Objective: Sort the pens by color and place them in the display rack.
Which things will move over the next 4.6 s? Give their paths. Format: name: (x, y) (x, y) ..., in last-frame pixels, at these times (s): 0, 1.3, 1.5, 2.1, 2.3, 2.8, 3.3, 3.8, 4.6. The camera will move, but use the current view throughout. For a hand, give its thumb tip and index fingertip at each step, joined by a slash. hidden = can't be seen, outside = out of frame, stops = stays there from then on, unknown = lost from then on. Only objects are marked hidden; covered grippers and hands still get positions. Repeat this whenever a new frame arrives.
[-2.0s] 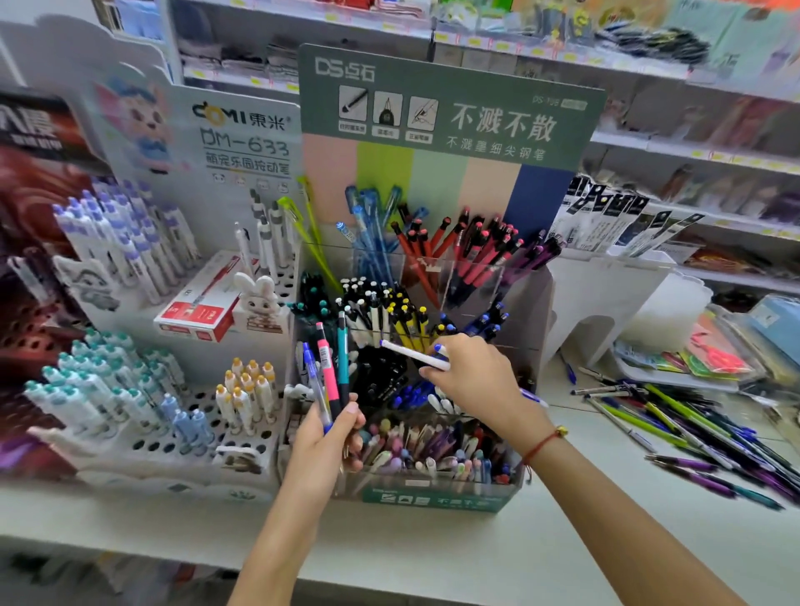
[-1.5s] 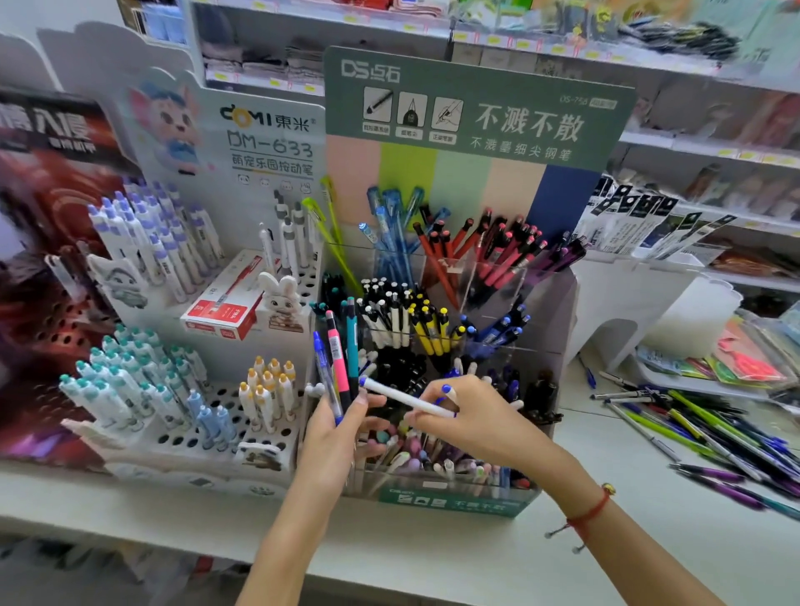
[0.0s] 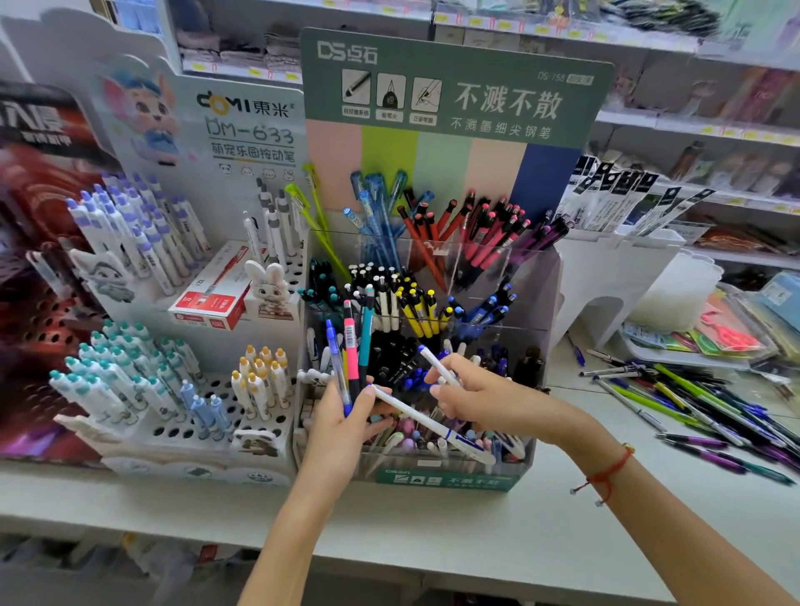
white pen with blue end: (440, 367) (507, 381) (541, 375) hidden hidden hidden hidden hidden hidden
white pen with blue end: (431, 425) (489, 396) (522, 387) hidden hidden hidden hidden hidden hidden
teal and black pen: (366, 335) (385, 347) (355, 346) (376, 346) (379, 346) (395, 348) (427, 356) (348, 292) hidden
pink and black pen: (351, 351) (362, 357) (327, 357) (348, 357) (351, 355) (366, 357) (407, 367) (267, 346) (282, 342)
clear blue pen: (338, 366) (350, 377) (317, 378) (335, 378) (339, 376) (355, 375) (393, 380) (256, 362) (269, 353)
left hand: (371, 385)/(380, 375) (386, 387)/(392, 378) (358, 386)/(366, 388) (378, 389)/(386, 390) (382, 388)/(393, 393) (395, 391)/(406, 399) (423, 406)/(432, 401) (299, 375)/(311, 359) (305, 372)/(308, 353)
right hand: (429, 386)/(419, 385) (502, 394)/(497, 391) (536, 379)/(533, 390) (495, 382)/(494, 354) (478, 357)/(480, 341) (467, 375)/(468, 340) (441, 346)/(438, 330) (364, 257)/(378, 246) (296, 276)/(304, 266)

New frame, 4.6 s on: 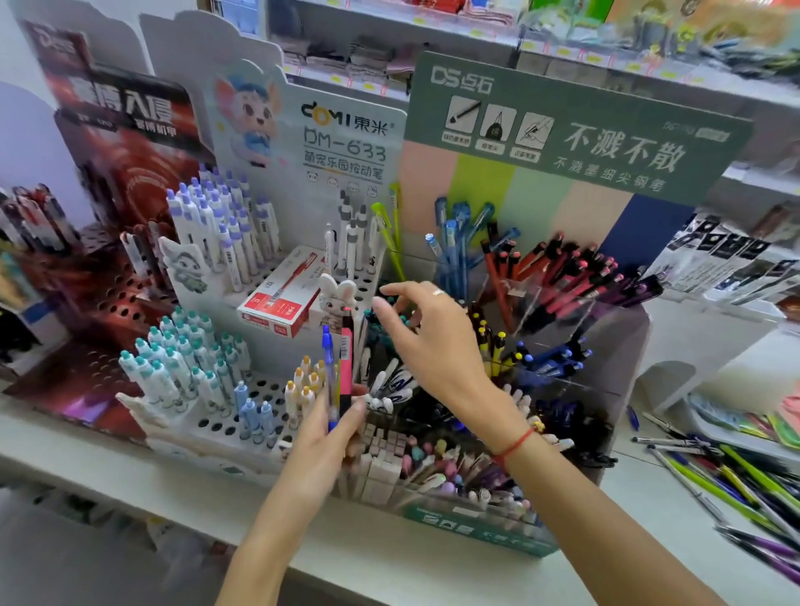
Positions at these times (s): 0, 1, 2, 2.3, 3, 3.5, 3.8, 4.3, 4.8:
pink and black pen: (345, 362) (578, 286) hidden hidden hidden hidden hidden hidden hidden
clear blue pen: (330, 372) (449, 357) (471, 369) (421, 381) (416, 378) (526, 400) (592, 394) hidden hidden
yellow and black pen: hidden (458, 383) (508, 375) (528, 322) (498, 356) hidden hidden hidden hidden
left hand: (364, 398)/(368, 378) (461, 382)/(484, 383) (472, 403)/(496, 391) (432, 415)/(453, 407) (426, 412)/(446, 405) (527, 424)/(534, 429) (452, 430)/(464, 392) (417, 421)/(427, 376) (420, 421)/(427, 377)
right hand: (373, 300)/(380, 289) (590, 257)/(608, 236) (530, 339)/(536, 320) (542, 299)/(548, 285) (508, 351)/(514, 346) (540, 385)/(543, 379) (615, 382)/(642, 365) (478, 395)/(478, 385) (478, 400)/(473, 389)

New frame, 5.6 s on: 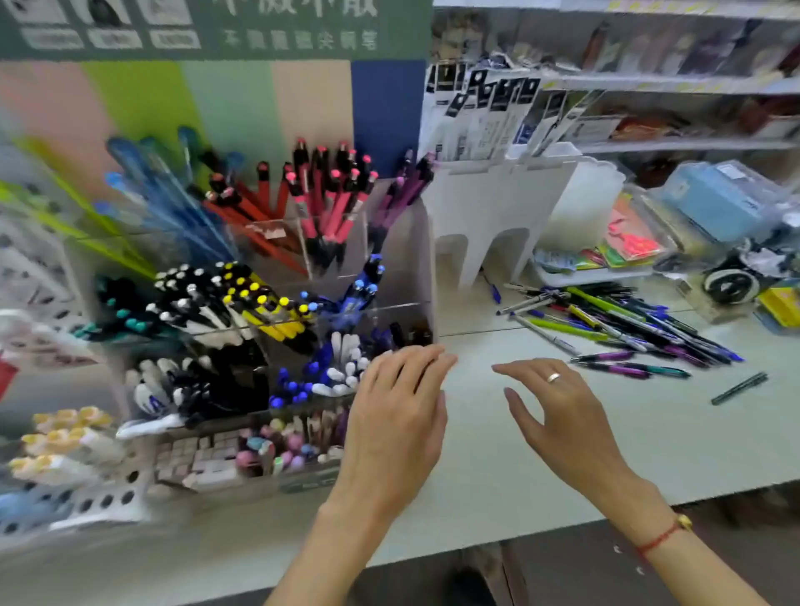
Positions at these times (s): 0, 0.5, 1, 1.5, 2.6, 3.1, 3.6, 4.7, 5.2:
bunch of white pens with blue logos: hidden hidden (554, 314) (555, 325) (543, 373) (553, 360) (544, 340) (272, 408) (273, 394)
clear blue pen: hidden hidden hidden hidden (551, 345) (552, 326) (557, 296) (273, 354) (255, 344)
purple and black pen: (605, 356) (605, 356) (605, 356) (607, 356) (613, 375) (628, 357) (605, 321) (339, 418) (330, 429)
purple and black pen: (618, 370) (618, 370) (618, 370) hidden hidden (637, 372) (608, 348) (376, 425) (370, 423)
white pen with blue end: hidden hidden hidden hidden hidden (619, 368) (584, 338) (297, 406) (288, 382)
white pen with blue end: hidden hidden hidden hidden (597, 364) (631, 324) (628, 287) (343, 376) (348, 394)
left hand: (437, 392)/(447, 354) (548, 349)/(543, 320) (555, 335)/(541, 308) (545, 363)/(539, 338) (552, 368)/(561, 377) (565, 346)/(570, 361) (561, 328)/(569, 332) (291, 405)/(313, 396) (283, 389)/(316, 381)
right hand: (510, 393)/(496, 366) (626, 386)/(640, 348) (599, 355)/(607, 338) (605, 357)/(619, 359) (636, 412)/(640, 394) (612, 353)/(608, 361) (588, 311)/(568, 327) (329, 408)/(317, 443) (301, 440)/(314, 458)

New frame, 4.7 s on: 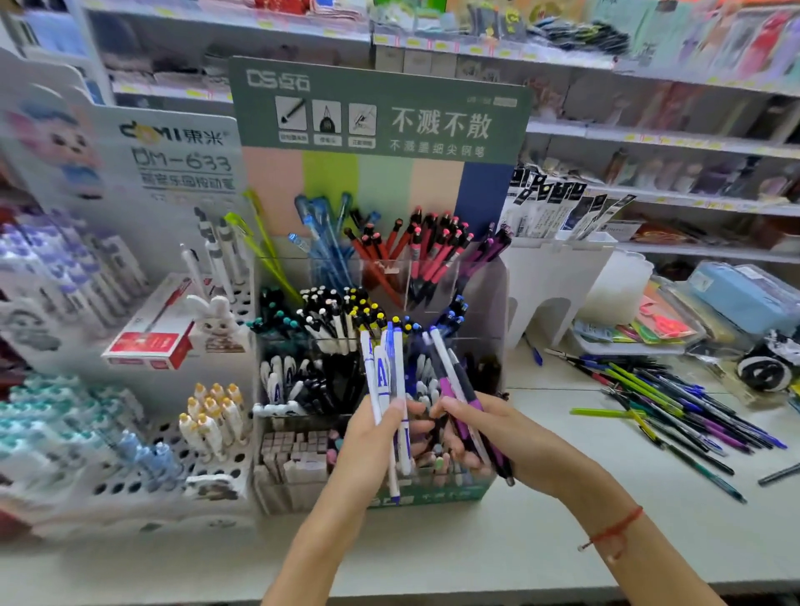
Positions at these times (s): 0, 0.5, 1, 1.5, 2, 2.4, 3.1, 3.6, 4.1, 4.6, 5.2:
bunch of white pens with blue logos: (381, 400) (384, 388) (362, 389) (298, 412) (278, 392) (292, 399) (246, 366) (313, 315) (340, 303) (335, 318) (342, 325)
clear blue pen: (389, 356) (376, 347) (374, 347) (314, 369) (286, 351) (301, 352) (238, 329) (308, 270) (330, 259) (329, 277) (337, 284)
purple and black pen: (450, 400) (437, 415) (540, 352) (421, 372) (367, 424) (364, 461) (466, 355) (544, 243) (494, 239) hidden hidden
purple and black pen: (475, 412) (464, 415) (567, 369) (481, 387) (399, 403) (394, 438) (522, 378) (606, 225) (545, 233) (496, 239) hidden
white pen with blue end: (402, 400) (398, 379) (467, 367) hidden hidden hidden hidden hidden hidden hidden hidden
white pen with blue end: (450, 372) (447, 392) (553, 334) (397, 358) (363, 385) (347, 423) (339, 386) (399, 341) (419, 331) (416, 342) (427, 352)
left hand: (400, 397)/(413, 395) (395, 383)/(418, 382) (381, 391)/(392, 393) (319, 417)/(333, 415) (300, 391)/(322, 402) (308, 399)/(342, 392) (271, 362)/(278, 338) (341, 309)/(350, 295) (363, 302)/(368, 287) (358, 311)/(367, 301) (366, 320)/(378, 311)
right hand: (437, 397)/(427, 422) (410, 422)/(414, 444) (519, 375)/(517, 378) (425, 371)/(432, 370) (372, 412)/(372, 437) (360, 444)/(356, 487) (479, 362)/(470, 371) (559, 235)/(556, 235) (514, 227)/(516, 239) (486, 238)/(497, 229) (483, 254)/(501, 219)

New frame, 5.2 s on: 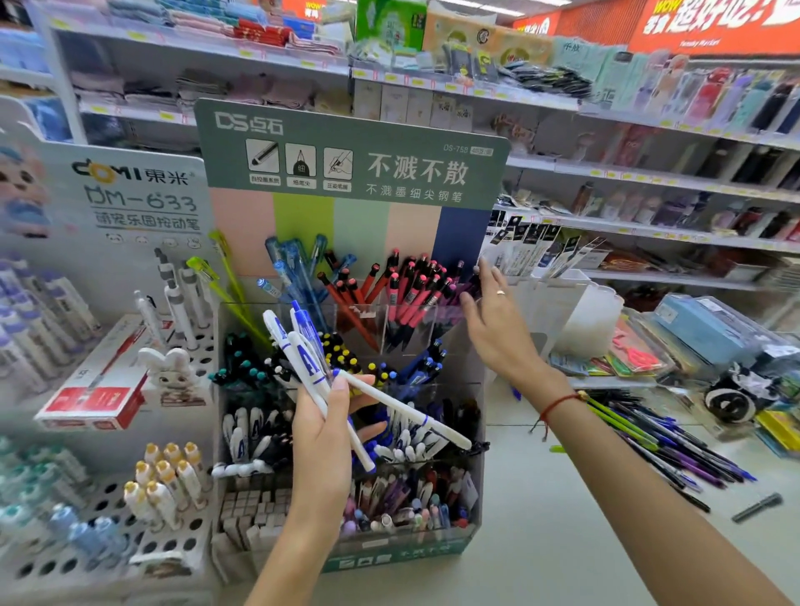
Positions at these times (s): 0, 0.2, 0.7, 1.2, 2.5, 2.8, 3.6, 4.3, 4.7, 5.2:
bunch of white pens with blue logos: (314, 381) (307, 396) (248, 442) (236, 459) (234, 459) (253, 463) (391, 538) (311, 395) (267, 417) hidden
clear blue pen: (309, 336) (301, 352) (257, 394) (271, 413) hidden hidden hidden hidden hidden hidden
white pen with blue end: (405, 410) (401, 420) (332, 434) (370, 499) hidden hidden hidden hidden hidden hidden
left hand: (339, 375)/(353, 365) (332, 386)/(346, 370) (278, 432)/(292, 419) (259, 474)/(280, 432) (252, 476)/(272, 457) (270, 488)/(289, 479) (395, 560)/(398, 563) (188, 474)/(187, 450) (188, 482)/(193, 446) (224, 447)/(226, 397)
right hand: (462, 298)/(479, 262) (465, 299)/(473, 267) (356, 456)/(333, 454) (384, 462)/(385, 472) (359, 418)/(359, 401) (358, 433)/(360, 430) (375, 493)/(393, 504) (310, 367)/(309, 397) (246, 420)/(272, 436) (246, 459)/(253, 399)

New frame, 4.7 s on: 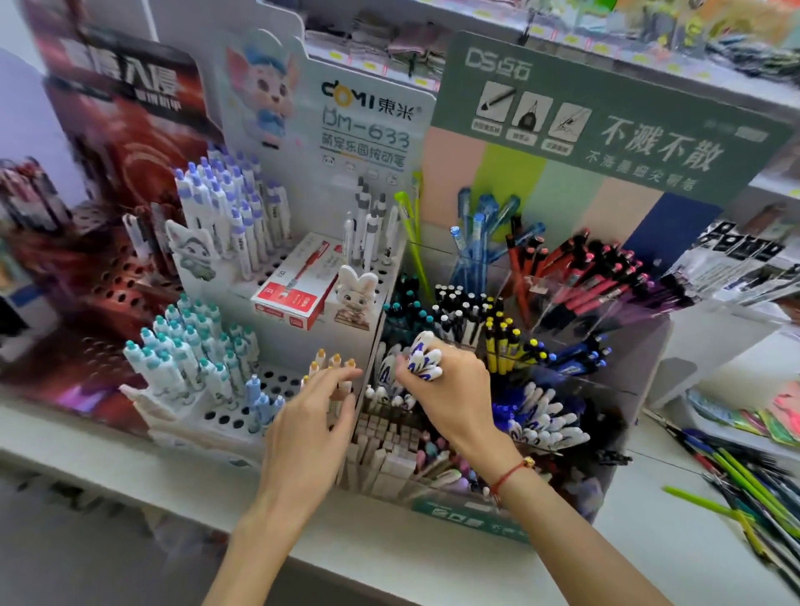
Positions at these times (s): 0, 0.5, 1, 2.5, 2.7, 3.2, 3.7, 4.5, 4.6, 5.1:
bunch of green, purple and teal pens: hidden hidden hidden (713, 509) (723, 508) (747, 520) (713, 501) (741, 500) (750, 506) (700, 436)
bunch of black, teal and white pens: hidden hidden hidden (794, 583) (791, 567) (779, 558) (763, 546) (796, 550) (789, 539) (758, 489)
left hand: (355, 393)/(363, 363) (394, 374)/(400, 329) (375, 421)/(382, 359) (686, 502)/(689, 496) (701, 508)/(708, 492) (733, 536)/(737, 506) (701, 504)/(691, 481) (754, 515)/(759, 523) (763, 522)/(768, 534) (736, 469)/(719, 459)
right hand: (403, 356)/(423, 378) (406, 390)/(420, 338) (398, 406)/(405, 360) outside outside (782, 570)/(798, 560) (789, 573)/(782, 552) (786, 544)/(776, 549) (778, 530)/(769, 531) (767, 529)/(778, 537)

